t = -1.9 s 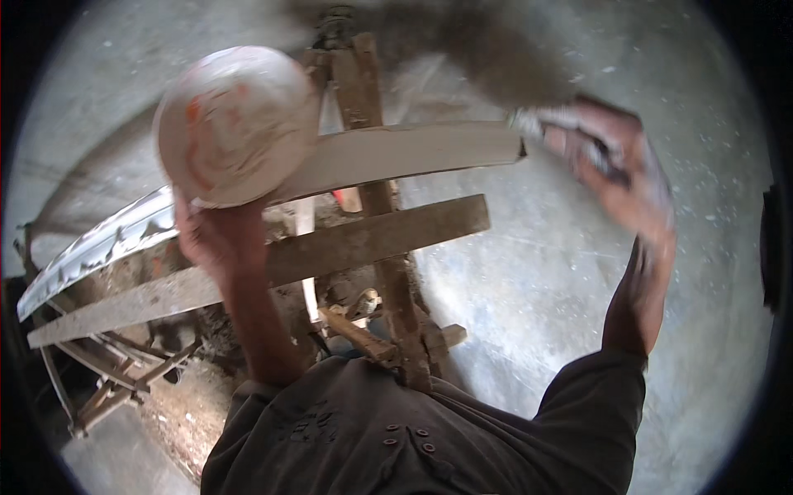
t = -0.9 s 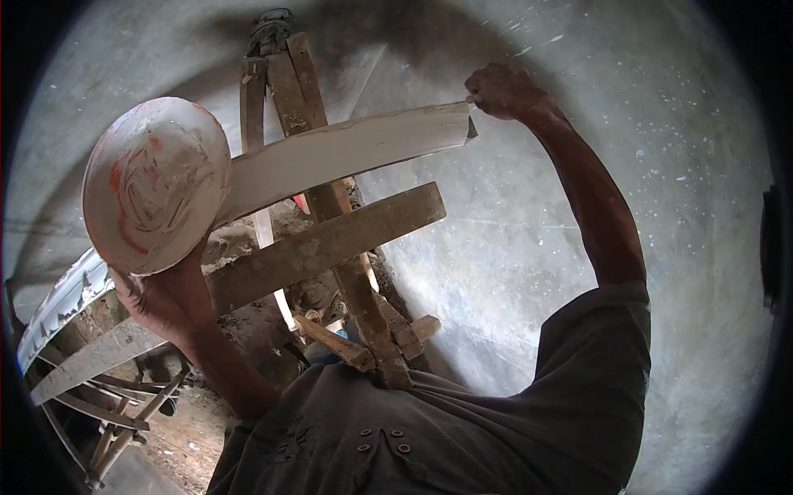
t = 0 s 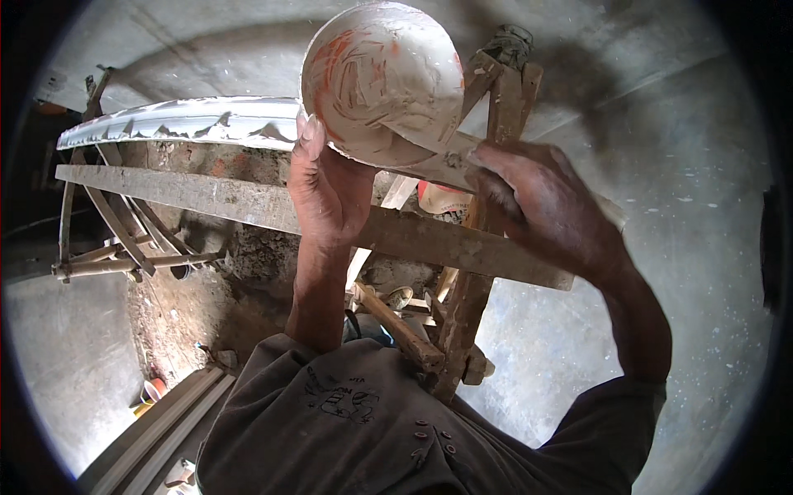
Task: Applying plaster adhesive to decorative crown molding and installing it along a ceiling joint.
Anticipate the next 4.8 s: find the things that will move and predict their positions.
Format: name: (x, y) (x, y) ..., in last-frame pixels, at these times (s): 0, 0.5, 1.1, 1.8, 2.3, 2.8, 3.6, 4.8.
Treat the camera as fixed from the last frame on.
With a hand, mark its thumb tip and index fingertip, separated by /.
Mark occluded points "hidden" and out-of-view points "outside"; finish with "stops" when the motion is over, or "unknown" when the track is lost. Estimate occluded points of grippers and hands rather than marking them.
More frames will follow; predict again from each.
plaster-coated orange bowl: (382, 84) (230, 111) (231, 127) (257, 115) (428, 114) (444, 102) (377, 107) (433, 116)
metal trowel: (440, 147) (457, 120) (516, 178) (587, 217) (575, 143) (529, 189) (654, 243) (668, 241)
left hand: (312, 118)/(334, 79) (162, 214)/(184, 123) (182, 173)/(197, 127) (203, 163)/(218, 118) (328, 165)/(358, 111) (356, 146)/(376, 96) (290, 143)/(316, 104) (320, 151)/(363, 107)
right hand: (489, 170)/(486, 149) (569, 159)/(554, 117) (577, 188)/(559, 164) (605, 226)/(594, 213) (603, 171)/(598, 154) (511, 221)/(515, 209) (656, 262)/(653, 234) (676, 290)/(684, 261)

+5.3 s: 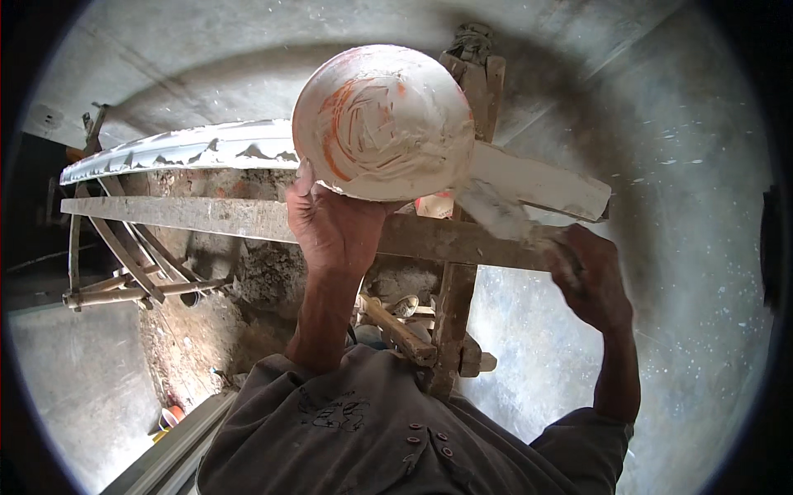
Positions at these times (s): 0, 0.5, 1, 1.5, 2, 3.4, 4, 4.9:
plaster-coated orange bowl: (383, 123) (356, 122) (307, 150) (228, 193) (111, 229) (108, 213) stops
metal trowel: (514, 223) (498, 208) (362, 155) (222, 236) (122, 230) (112, 194) (112, 194) hidden
left hand: (295, 164)/(344, 128) (268, 184)/(318, 129) (234, 216)/(284, 155) (182, 258)/(219, 198) (101, 265)/(106, 238) (184, 231)/(176, 213) (219, 210)/(224, 190) (229, 188)/(229, 182)
right hand: (547, 256)/(554, 238) (520, 260)/(520, 243) (405, 191)/(420, 149) (275, 236)/(262, 187) (497, 191)/(498, 173) (456, 351)/(480, 328) (457, 347)/(477, 337) (466, 351)/(470, 349)

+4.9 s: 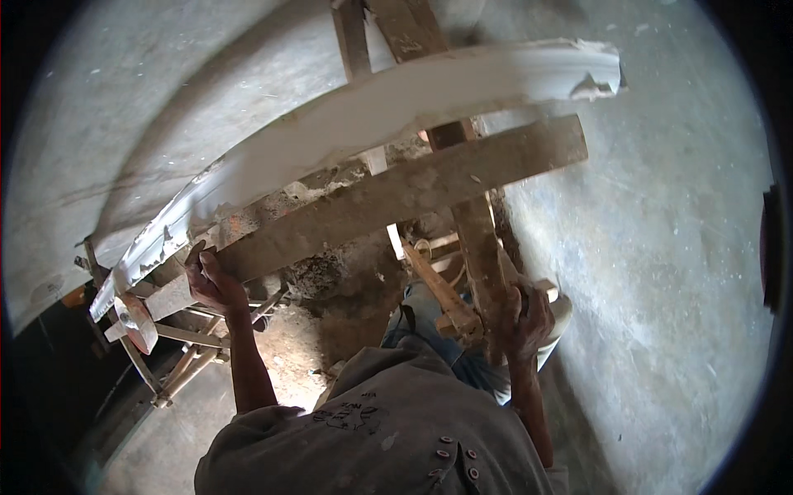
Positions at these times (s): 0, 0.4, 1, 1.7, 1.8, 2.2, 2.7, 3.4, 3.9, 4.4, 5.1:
left hand: (201, 255)/(201, 245) (193, 263)/(195, 254) (228, 269)/(207, 273) (256, 221)/(223, 192) (231, 166)/(200, 136) unknown
right hand: (515, 294)/(519, 287) (506, 296)/(514, 285) (491, 299)/(501, 285) (328, 120)/(351, 81) (314, 54)/(343, 23) unknown

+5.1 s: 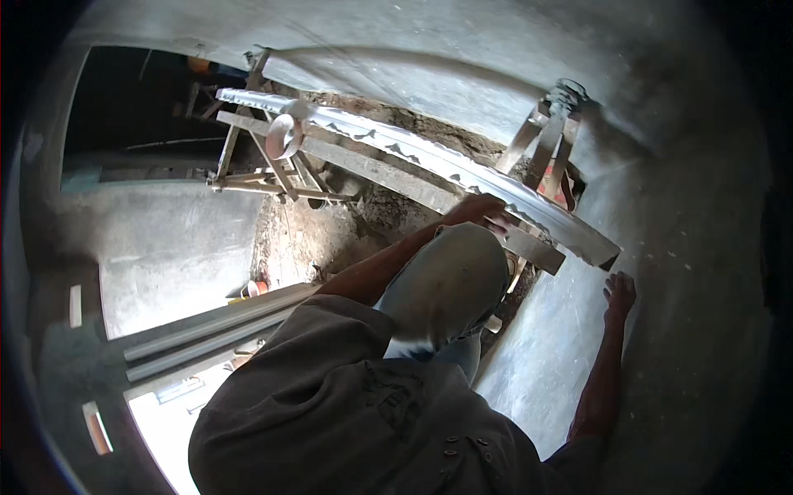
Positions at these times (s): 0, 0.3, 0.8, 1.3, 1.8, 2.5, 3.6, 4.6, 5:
long white crown molding: (409, 146) (409, 146) (374, 131) (368, 131) (362, 130) (350, 129) (370, 118) (342, 123) (356, 124)
left hand: (491, 203)/(500, 206) (410, 157)/(412, 166) (422, 148)/(418, 159) (423, 152)/(422, 161) (419, 147)/(417, 153) (415, 142)/(401, 144) (417, 129)/(402, 139) (412, 120)/(409, 137) (341, 132)/(354, 128)
right hand: (616, 274)/(614, 272) (620, 273)/(625, 269) (628, 249)/(627, 255) (615, 261)/(623, 250) (623, 266)/(631, 254) (628, 267)/(634, 252) (639, 266)/(644, 256) (507, 179)/(505, 167) (500, 175)/(499, 163)

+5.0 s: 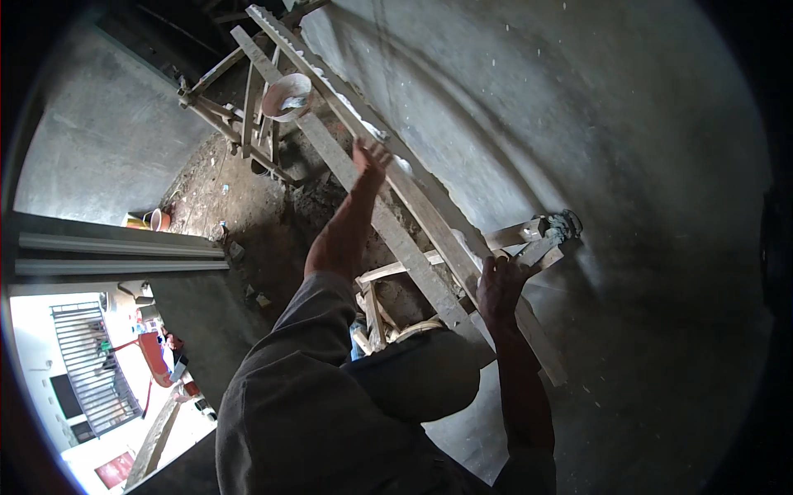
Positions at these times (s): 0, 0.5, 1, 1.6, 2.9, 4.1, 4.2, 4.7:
long white crown molding: (394, 151) (382, 143) (400, 143) (406, 125) (463, 164) (405, 114) (405, 116) (387, 129)
left hand: (356, 137)/(366, 138) (349, 119)/(364, 112) (367, 117)/(385, 114) (384, 99)/(388, 100) (413, 204)/(375, 177) (411, 217)/(373, 187) (415, 216)/(375, 188) (410, 224)/(372, 193)
right hand: (486, 275)/(494, 267) (479, 288)/(486, 279) (497, 288)/(502, 279) (522, 278)/(529, 259) (539, 264)/(543, 247) (541, 270)/(544, 262) (540, 272)/(544, 262) (529, 288)/(536, 281)

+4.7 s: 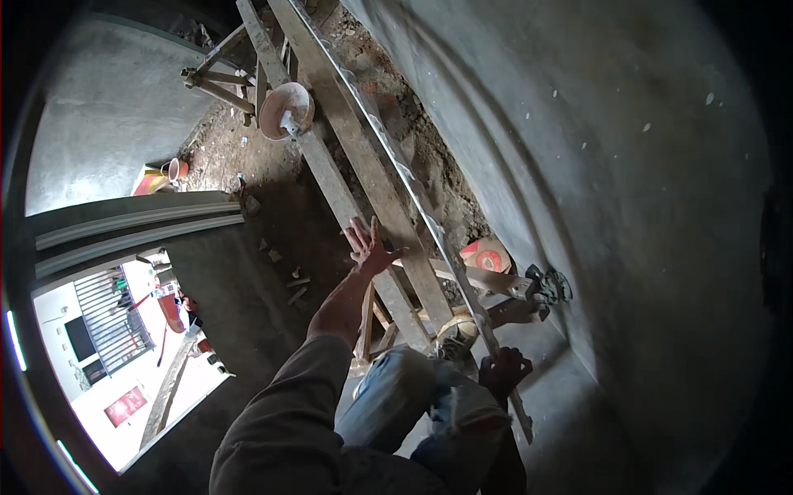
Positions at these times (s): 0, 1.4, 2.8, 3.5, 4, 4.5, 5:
long white crown molding: (396, 161) (347, 116) (339, 70) (332, 8) outside hidden hidden
left hand: (409, 255)/(376, 217) (311, 38)/(308, 52) (307, 23)/(313, 28) outside unknown
right hand: (492, 359)/(499, 357) (494, 390)/(498, 392) (494, 401)/(505, 400) (540, 482)/(562, 483) (538, 468)/(552, 472) (588, 470)/(598, 478) (623, 445)/(623, 439)

